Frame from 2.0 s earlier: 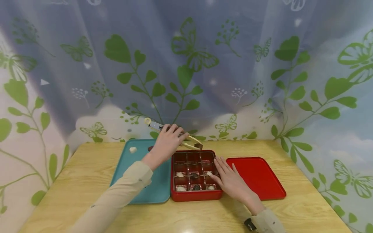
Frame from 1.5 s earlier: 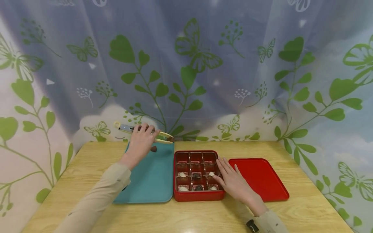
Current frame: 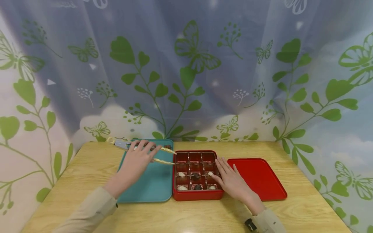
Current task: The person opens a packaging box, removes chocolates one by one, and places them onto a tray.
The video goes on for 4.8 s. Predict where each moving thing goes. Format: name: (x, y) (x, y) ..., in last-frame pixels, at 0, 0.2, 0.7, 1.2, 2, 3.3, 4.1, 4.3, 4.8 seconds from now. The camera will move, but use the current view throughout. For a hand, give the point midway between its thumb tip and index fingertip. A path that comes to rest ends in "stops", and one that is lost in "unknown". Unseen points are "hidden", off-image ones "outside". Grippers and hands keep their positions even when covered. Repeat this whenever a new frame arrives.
yellow and steel tongs: (143, 150) (149, 150) (170, 148) (178, 148) (164, 149) (103, 151) (104, 151) (107, 153) (133, 151)
small white oval chocolate: (181, 174) (181, 174) (181, 174) (182, 174) (185, 168) (133, 159) stops
left hand: (160, 152) (165, 154) (178, 153) (182, 158) (175, 155) (123, 152) (125, 151) (128, 152) (154, 152)

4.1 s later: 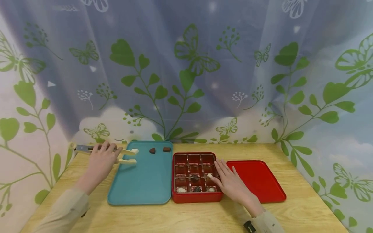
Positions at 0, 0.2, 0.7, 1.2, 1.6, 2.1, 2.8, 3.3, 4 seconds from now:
yellow and steel tongs: (104, 152) (106, 155) (133, 153) (165, 150) (184, 148) (192, 150) (194, 151) (188, 150) (157, 150)
dark faceted chocolate: (195, 178) (195, 178) (195, 178) (195, 178) (195, 178) (195, 178) (198, 176) (199, 174) (189, 160)
left hand: (124, 153) (127, 154) (153, 154) (178, 153) (191, 154) (195, 158) (195, 160) (193, 156) (173, 152)

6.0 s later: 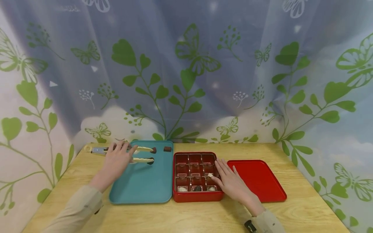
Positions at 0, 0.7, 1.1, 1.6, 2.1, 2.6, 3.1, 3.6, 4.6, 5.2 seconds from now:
yellow and steel tongs: (119, 152) (154, 152) (178, 148) (198, 148) (208, 148) (207, 150) (202, 148) (179, 149) (137, 149) (140, 152)
white triangular chocolate: (210, 175) (210, 175) (210, 175) (210, 175) (210, 175) (213, 173) (213, 172) (207, 163) (165, 158) (167, 160)
left hand: (139, 151) (172, 153) (190, 152) (205, 153) (211, 157) (210, 158) (208, 155) (190, 150) (153, 151) (155, 151)

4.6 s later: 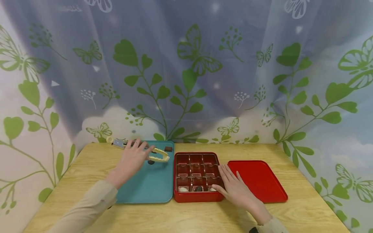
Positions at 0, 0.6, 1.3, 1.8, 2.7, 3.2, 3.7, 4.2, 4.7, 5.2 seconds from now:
yellow and steel tongs: (138, 149) (141, 152) (137, 159) (159, 160) (179, 163) (170, 165) (154, 164) (127, 163) (91, 168) (99, 165)
large white oval chocolate: (184, 190) (184, 190) (184, 190) (184, 190) (184, 188) (186, 188) (184, 179) (164, 170) (129, 173) (129, 176)
left hand: (154, 151) (156, 151) (157, 158) (173, 168) (182, 172) (179, 171) (170, 167) (147, 162) (117, 166) (119, 166)

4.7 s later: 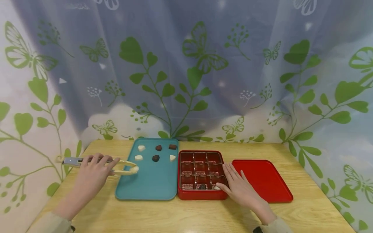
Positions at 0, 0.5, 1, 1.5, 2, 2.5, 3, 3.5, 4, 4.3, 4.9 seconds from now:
yellow and steel tongs: (97, 164) (104, 162) (105, 162) (137, 156) (172, 155) (196, 158) (204, 161) (195, 156) (172, 152) (152, 151) (123, 154)
dark oval chocolate: (202, 186) (202, 186) (202, 186) (202, 186) (202, 186) (202, 186) (204, 187) (206, 183) (201, 174) (186, 167) (155, 168)
left hand: (122, 163) (124, 163) (131, 161) (159, 157) (187, 160) (202, 165) (207, 171) (200, 163) (185, 158) (169, 155) (142, 158)

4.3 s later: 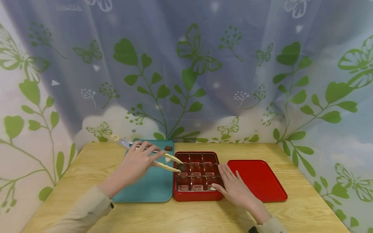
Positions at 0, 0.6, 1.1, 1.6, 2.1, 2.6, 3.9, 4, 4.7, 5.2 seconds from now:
yellow and steel tongs: (147, 153) (118, 156) (120, 160) (124, 157) (160, 154) (197, 155) (195, 157) (191, 156) (143, 151) (139, 158)
dark oval chocolate: (181, 168) (150, 170) (149, 174) stops
white round chocolate: (213, 188) (213, 188) (213, 188) (213, 188) (213, 188) (213, 188) (217, 181) (215, 178) (174, 165) (165, 173)
left hand: (164, 157) (137, 159) (138, 163) (146, 159) (177, 157) (204, 160) (204, 163) (201, 162) (160, 155) (154, 161)

